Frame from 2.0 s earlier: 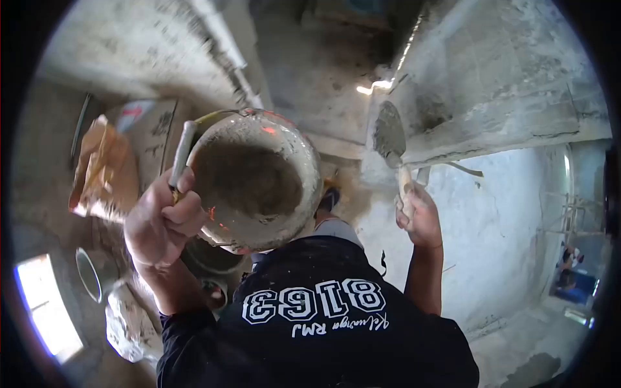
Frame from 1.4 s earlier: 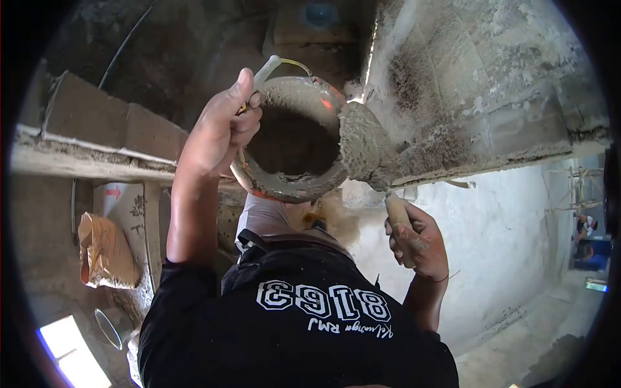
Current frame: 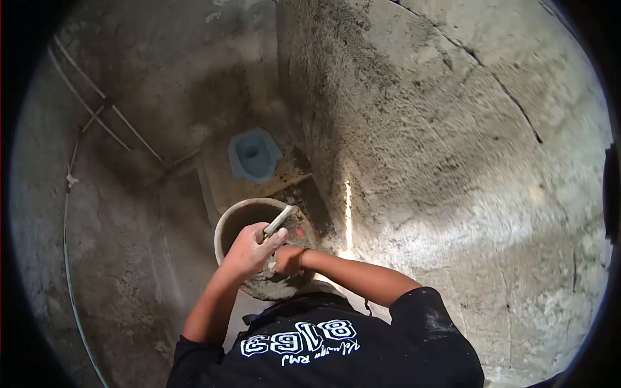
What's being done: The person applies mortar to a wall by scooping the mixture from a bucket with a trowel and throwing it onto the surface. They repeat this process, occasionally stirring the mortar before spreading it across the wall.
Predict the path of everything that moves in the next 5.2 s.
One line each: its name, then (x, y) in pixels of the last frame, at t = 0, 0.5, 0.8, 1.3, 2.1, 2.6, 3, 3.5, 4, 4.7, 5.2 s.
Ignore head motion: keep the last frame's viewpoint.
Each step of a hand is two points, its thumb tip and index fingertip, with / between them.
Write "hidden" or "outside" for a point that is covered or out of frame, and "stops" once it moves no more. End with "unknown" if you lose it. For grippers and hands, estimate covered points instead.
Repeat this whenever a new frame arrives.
mortar bucket with wire handle: (264, 248) (233, 134) (231, 94) (237, 76) (205, 65) (204, 86) (208, 100) (204, 98) (205, 104) (212, 109) (211, 108)
wooden-handled trowel: (274, 270) (251, 180) (264, 137) (269, 124) (349, 17) (333, 41) outside (341, 7) (328, 19) (350, 17) (335, 6)
left hand: (289, 230)/(280, 243) (208, 99)/(224, 125) (218, 58)/(228, 80) (220, 45)/(227, 61) (180, 27)/(190, 41) (184, 52)/(192, 66) (196, 70)/(200, 84) (196, 75)/(199, 88) (196, 79)/(200, 91) (205, 85)/(207, 99) (208, 87)/(209, 100)
right hand: (275, 270)/(284, 269) (262, 194)/(269, 192) (273, 155)/(280, 156) (286, 140)/(294, 131) (349, 33)/(351, 45) (341, 58)/(350, 61) (346, 9)/(356, 2) (344, 23)/(354, 15) (330, 29)/(338, 25) (354, 30)/(366, 21) (340, 20)/(346, 12)

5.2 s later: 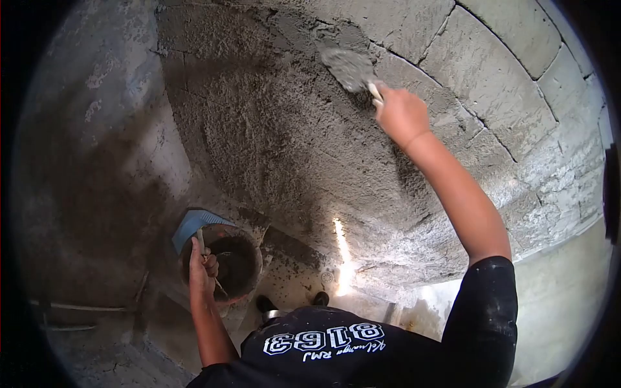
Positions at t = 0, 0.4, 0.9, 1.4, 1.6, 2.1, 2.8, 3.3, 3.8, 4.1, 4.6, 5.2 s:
mortar bucket with wire handle: (223, 263) (226, 262) (232, 260) (248, 252) (262, 245) (318, 240) (315, 249) (312, 249) (346, 251) (339, 262) (280, 304) (243, 301)
wooden-handled trowel: (357, 76) (384, 71) (405, 112) (402, 130) (369, 191) (296, 231) (304, 263) (317, 248) (353, 261) (342, 257) (337, 299) (410, 131)
left hand: (190, 238)/(207, 254) (194, 236)/(210, 252) (202, 232)/(217, 250) (214, 221)/(225, 241) (234, 213)/(243, 230) (296, 199)/(305, 225) (351, 235)/(347, 251) (295, 225)/(304, 239) (317, 222)/(333, 243) (283, 242)/(308, 258) (181, 318)/(231, 320) (153, 298)/(192, 306)
right hand: (378, 102)/(377, 86) (406, 105)/(408, 86) (423, 143)/(425, 125) (418, 160)/(421, 144) (400, 216)/(400, 202) (312, 240)/(312, 242) (313, 277)/(306, 267) (336, 262)/(334, 247) (390, 269)/(387, 259) (371, 265)/(373, 251) (369, 278)/(362, 260) (431, 153)/(417, 152)

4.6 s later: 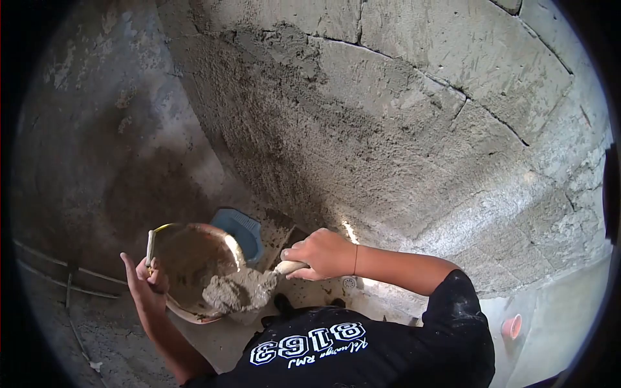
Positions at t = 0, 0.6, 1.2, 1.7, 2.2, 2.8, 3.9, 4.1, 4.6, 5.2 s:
mortar bucket with wire handle: (197, 272) (189, 269) (219, 245) (217, 237) (212, 240) (213, 242) (236, 245) (238, 239) (260, 233) (293, 244)
wooden-handled trowel: (252, 286) (347, 117) (346, 88) (338, 131) (333, 95) (308, 92) (362, 151) (331, 211) (292, 227) (310, 259)
left hand: (122, 252)/(153, 267) (127, 248)/(150, 261) (177, 216)/(191, 235) (186, 209)/(199, 228) (182, 213)/(194, 230) (185, 216)/(198, 233) (209, 218)/(216, 233) (218, 211)/(226, 229) (244, 194)/(256, 220) (304, 223)/(301, 243)
right hand: (294, 276)/(292, 257) (375, 139)/(366, 141) (350, 115)/(351, 89) (358, 172)/(356, 145) (349, 134)/(346, 108) (326, 126)/(324, 105) (374, 190)/(380, 168) (353, 238)/(365, 230) (313, 242)/(313, 240) (321, 255)/(320, 254)

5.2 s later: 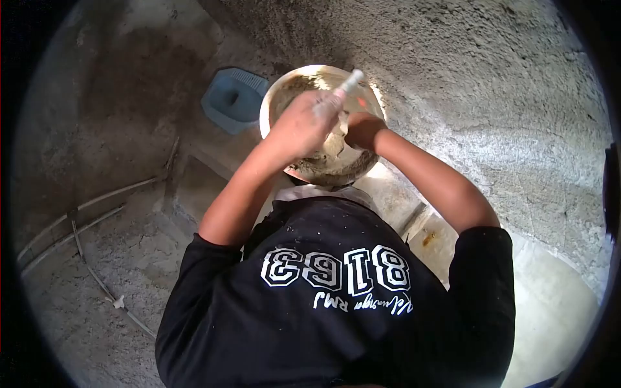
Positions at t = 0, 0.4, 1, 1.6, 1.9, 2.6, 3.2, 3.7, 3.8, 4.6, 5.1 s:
mortar bucket with wire handle: (320, 125) (305, 118) (300, 120) (276, 135) (234, 134) (235, 110) (223, 109) (169, 175) (159, 189) (187, 147) (224, 125)
wooden-handled trowel: (336, 136) (311, 125) (338, 135) (293, 153) (264, 149) (326, 129) (323, 115) (259, 190) (256, 208) outside hidden
left hand: (342, 94)/(333, 124) (361, 103)/(347, 120) (356, 120)/(349, 136) (354, 151)/(350, 159) (298, 146)/(303, 157) (214, 84)/(228, 105) (148, 95)/(165, 116) (91, 190)/(107, 203) (85, 203)/(99, 211) (123, 153)/(133, 164) (176, 103)/(182, 120)
right hand: (351, 133)/(349, 130) (322, 147)/(321, 141) (337, 155)/(341, 150) (291, 167)/(288, 160) (271, 155)/(267, 151) (356, 172)/(350, 139) (365, 138)/(375, 123) (324, 181)/(333, 154) (329, 197)/(335, 164) (517, 33)/(497, 14) unknown

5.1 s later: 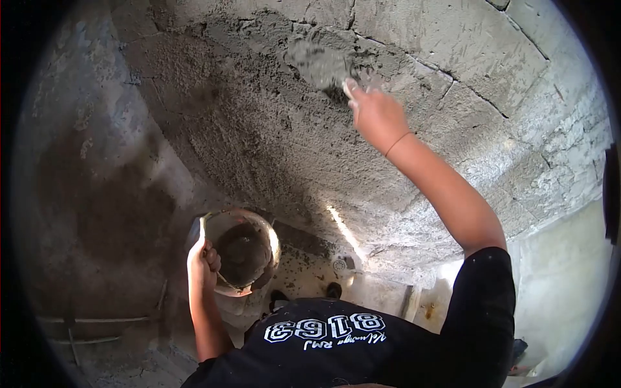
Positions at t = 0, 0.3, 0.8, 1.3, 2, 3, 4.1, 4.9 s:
mortar bucket with wire handle: (238, 252) (233, 255) (225, 255) (231, 259) (241, 259) (246, 260) (272, 235) (298, 231)
wooden-handled trowel: (332, 74) (358, 127) (353, 64) (385, 98) (359, 115) (379, 121) (328, 223) (333, 242)
left hand: (200, 236)/(205, 249) (202, 239)/(208, 251) (202, 243)/(206, 253) (208, 247)/(213, 256) (217, 247)/(222, 258) (222, 252)/(226, 262) (248, 222)/(252, 232) (281, 208)/(286, 218)
right hand: (358, 99)/(357, 82) (390, 149)/(384, 133) (386, 95)/(381, 76) (418, 131)/(416, 110) (385, 135)/(379, 116) (414, 149)/(408, 129) (347, 254)/(353, 247) (350, 264)/(353, 253)

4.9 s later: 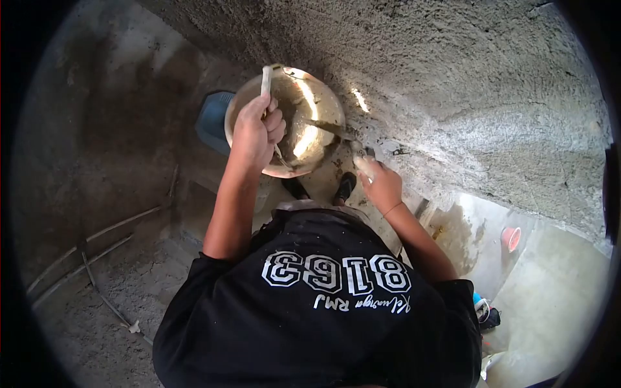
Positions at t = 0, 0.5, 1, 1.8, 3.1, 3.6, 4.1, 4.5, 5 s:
mortar bucket with wire handle: (285, 122) (306, 116) (287, 108) (292, 98) (302, 128) (323, 140) (350, 115) (381, 104) (396, 99)
wooden-handled trowel: (344, 138) (334, 126) (346, 150) (361, 119) (313, 142) (329, 157) (365, 138) (400, 133) (420, 129)
left hand: (263, 89)/(269, 104) (236, 68)/(243, 80) (209, 55)/(223, 67) (259, 51)/(269, 70) (303, 84)/(296, 115) (333, 107)/(326, 128) (355, 87)/(356, 105) (381, 66)/(381, 85) (409, 48)/(419, 70)
right hand: (361, 171)/(367, 157) (350, 153)/(351, 145) (354, 171)/(362, 168) (390, 148)/(371, 157) (321, 125)/(324, 127) (338, 135)/(337, 133) (391, 140)/(391, 133) (419, 164)/(414, 161) (429, 154)/(424, 147)

